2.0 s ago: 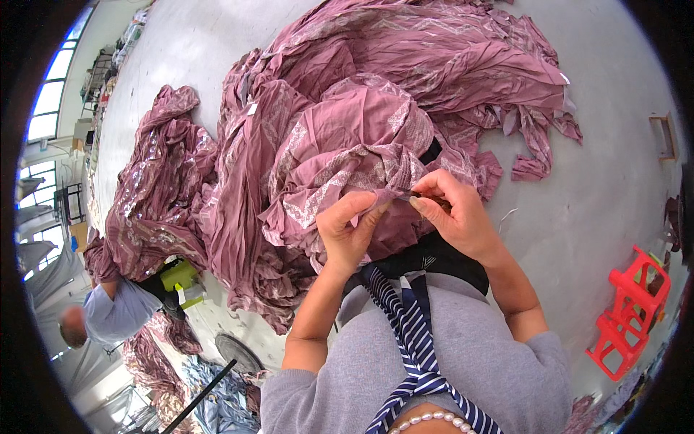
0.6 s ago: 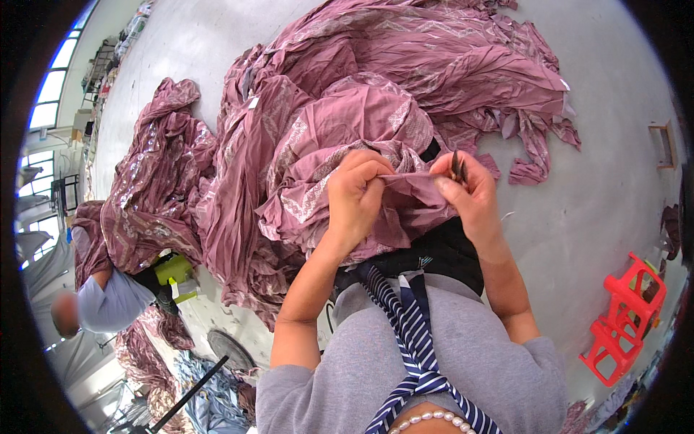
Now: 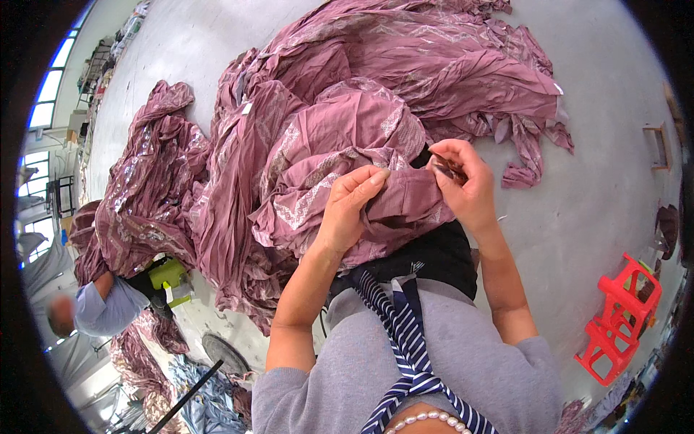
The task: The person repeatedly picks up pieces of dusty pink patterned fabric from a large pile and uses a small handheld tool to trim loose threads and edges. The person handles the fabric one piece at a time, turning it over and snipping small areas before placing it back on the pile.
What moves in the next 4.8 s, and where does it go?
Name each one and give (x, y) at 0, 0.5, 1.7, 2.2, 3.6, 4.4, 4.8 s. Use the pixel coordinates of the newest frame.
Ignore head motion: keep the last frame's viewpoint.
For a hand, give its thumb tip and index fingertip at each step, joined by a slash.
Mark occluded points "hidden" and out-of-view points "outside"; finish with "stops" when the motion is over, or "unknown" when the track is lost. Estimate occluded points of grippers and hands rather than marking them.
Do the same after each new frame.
small thread snips: (448, 169) (440, 187) (444, 171) (482, 136) (406, 240) (454, 199) (447, 214)
left hand: (377, 174)/(391, 181) (389, 177)/(402, 183) (383, 185)/(397, 188) (365, 173)/(381, 180) (384, 183)/(389, 176) (357, 228)/(360, 224) (383, 235)/(372, 186)
right hand: (436, 162)/(437, 148) (433, 199)/(447, 177) (437, 183)/(449, 161) (456, 130)/(459, 139) (406, 235)/(400, 219) (454, 183)/(456, 194) (426, 218)/(432, 207)

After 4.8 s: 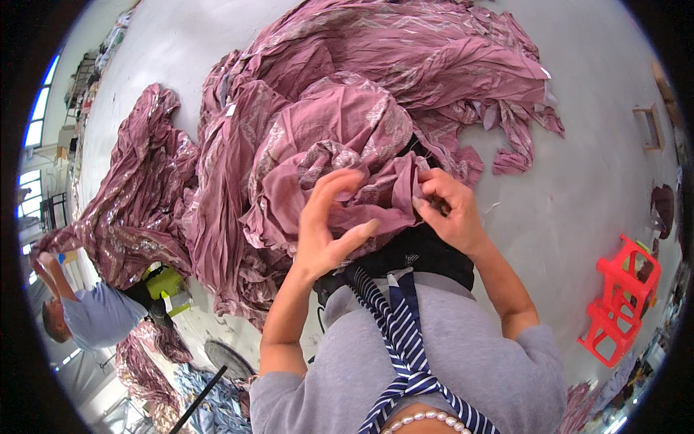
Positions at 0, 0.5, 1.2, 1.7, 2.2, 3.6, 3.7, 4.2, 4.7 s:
small thread snips: (438, 203) (414, 235) (432, 183) (425, 180) (432, 185) (439, 158) (445, 155) (442, 179) (433, 180)
left hand: (374, 228)/(360, 179) (382, 191)/(384, 173) (384, 185)/(383, 183) (371, 175)/(376, 178) (373, 179)/(373, 177) (396, 177)/(404, 173) (398, 178)/(405, 176) (404, 188)/(410, 188) (399, 188)/(408, 193)
right hand: (417, 208)/(422, 197) (406, 235)/(409, 216) (401, 178)/(409, 174) (418, 187)/(427, 169) (408, 200)/(424, 172) (438, 167)/(447, 146) (442, 163)/(445, 148) (436, 178)/(439, 177) (432, 196)/(436, 168)

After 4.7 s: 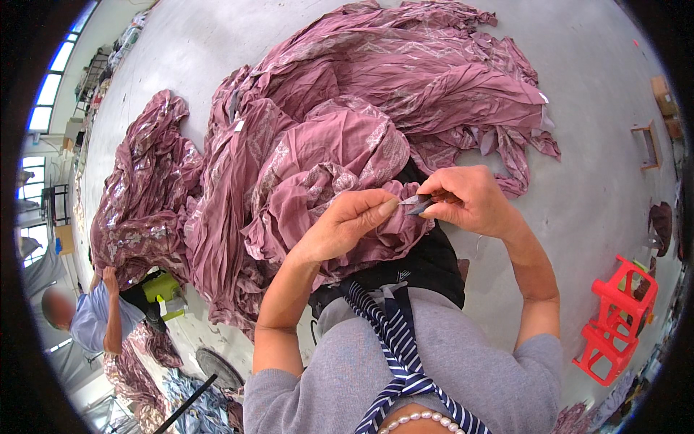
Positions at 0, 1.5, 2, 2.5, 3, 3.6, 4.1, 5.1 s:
small thread snips: (424, 202) (453, 176) (468, 158) hidden hidden hidden (464, 150) (443, 144)
dusty pink patterned garment: (327, 176) (348, 185) (332, 182) (230, 215) (214, 268) stops
dusty pink patterned garment: (450, 92) (450, 92) (450, 92) (450, 92) (450, 92) (439, 90) (446, 104) (353, 194)
left hand: (392, 209)/(400, 213) (273, 186)/(288, 184) (305, 205)/(312, 174) (150, 289)/(135, 279) (226, 283)/(207, 267) (248, 269)/(242, 263) (409, 213)/(404, 186) (236, 236)/(228, 228)
right hand: (422, 217)/(427, 191) (453, 165)/(443, 165) (470, 147)/(462, 152) (451, 163)/(463, 163) (442, 146)/(445, 136) (478, 145)/(479, 146) (448, 140)/(451, 155) (428, 143)/(434, 137)

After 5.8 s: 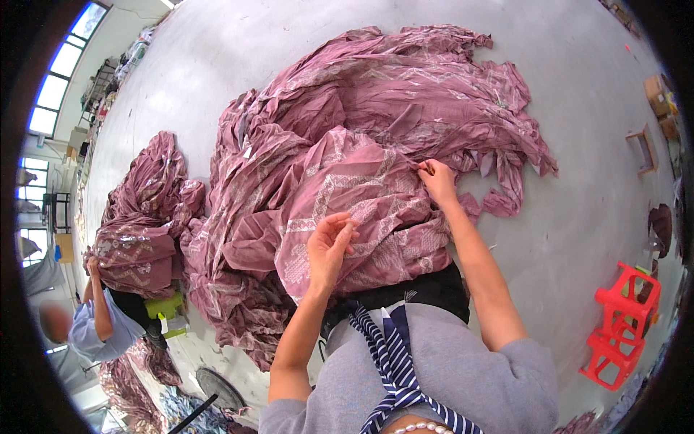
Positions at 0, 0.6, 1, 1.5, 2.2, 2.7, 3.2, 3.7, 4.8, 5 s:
small thread snips: (427, 168) (392, 261) (392, 177) (388, 208) (407, 197) (394, 212) (383, 213) (394, 214) (384, 213) (412, 192)
dusty pink patterned garment: (358, 206) (336, 218) stops
left hand: (347, 224)/(346, 213) (340, 215)/(343, 204) (331, 210)/(337, 198) (319, 209)/(323, 198) (361, 231)/(362, 211) (368, 220)/(364, 209) (374, 223)/(371, 212) (371, 223)/(369, 213) (380, 231)/(380, 216) (380, 233)/(381, 219)
right hand: (420, 168)/(424, 160) (395, 250)/(385, 244) (378, 191)/(366, 174) (373, 218)/(372, 213) (391, 211)/(386, 210) (390, 221)/(400, 203) (382, 224)/(392, 206) (392, 225)/(404, 207) (385, 223)/(397, 205) (392, 209)/(405, 188)

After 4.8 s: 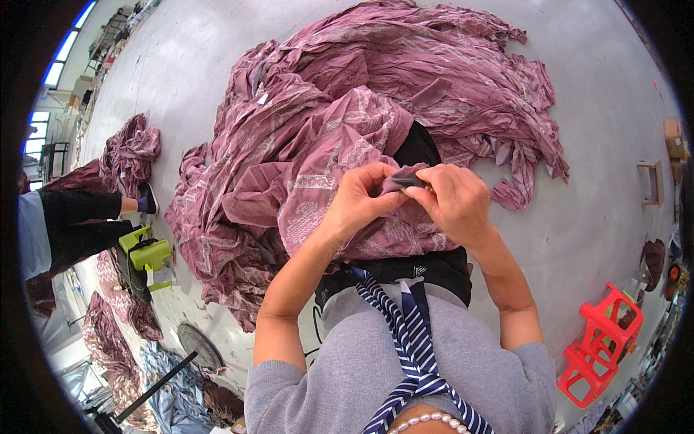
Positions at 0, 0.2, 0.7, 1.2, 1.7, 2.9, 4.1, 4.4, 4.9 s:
small thread snips: (412, 179) (447, 162) (496, 143) (440, 197) (377, 220) (376, 218) (368, 221) (365, 222) (370, 209)
dusty pink patterned garment: (347, 178) (347, 178) (344, 177) (349, 196) (343, 188) (335, 194) (326, 196) stops
left hand: (402, 198)/(405, 182) (402, 200)/(405, 186) (387, 223)/(393, 206) (384, 264)/(370, 253) (357, 228)/(342, 223) (357, 243)/(338, 217) (339, 238)/(335, 205) (343, 239)/(340, 205) (345, 238)/(342, 205)
right hand: (411, 191)/(428, 173) (423, 175)/(439, 157) (479, 133)/(481, 135) (419, 198)/(424, 194) (374, 223)/(367, 214) (375, 224)/(369, 213) (371, 231)/(374, 208) (367, 232)/(369, 211) (371, 219)/(376, 198)

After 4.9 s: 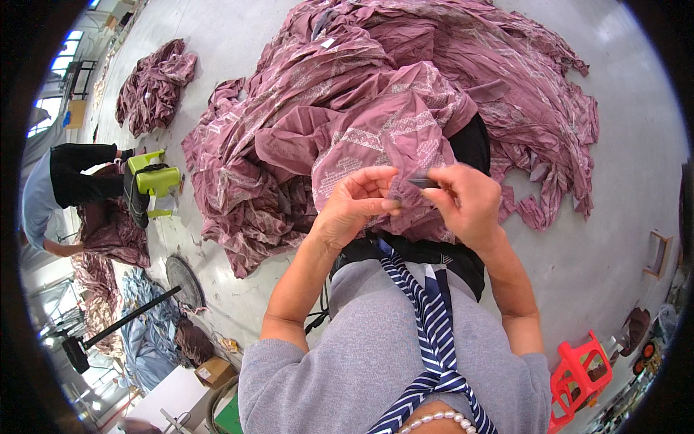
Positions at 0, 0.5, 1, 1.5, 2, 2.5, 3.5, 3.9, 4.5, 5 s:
small thread snips: (427, 182) (430, 165) (446, 140) (467, 137) (467, 149) (452, 171) (442, 177) (464, 184) (497, 213) hidden
dusty pink patterned garment: (382, 154) (384, 154) (382, 155) (389, 151) (398, 147) (400, 145) (387, 155) (381, 158) (382, 174) (410, 177)
left hand: (389, 205)/(393, 170) (396, 175)/(392, 139) (362, 159)/(377, 156) (376, 156)/(392, 151) (399, 149)/(412, 149) (419, 150)/(430, 153) (358, 95)/(370, 89) (318, 94)/(327, 92) (249, 121)/(233, 109) (446, 175)/(451, 156)
right hand: (425, 193)/(436, 173) (410, 170)/(413, 165) (430, 145)/(425, 149) (446, 136)/(445, 143) (447, 145)/(452, 139) (445, 164)/(455, 159) (429, 178)/(432, 173) (448, 176)/(452, 177) (487, 211)/(490, 199) (368, 263)/(365, 253)

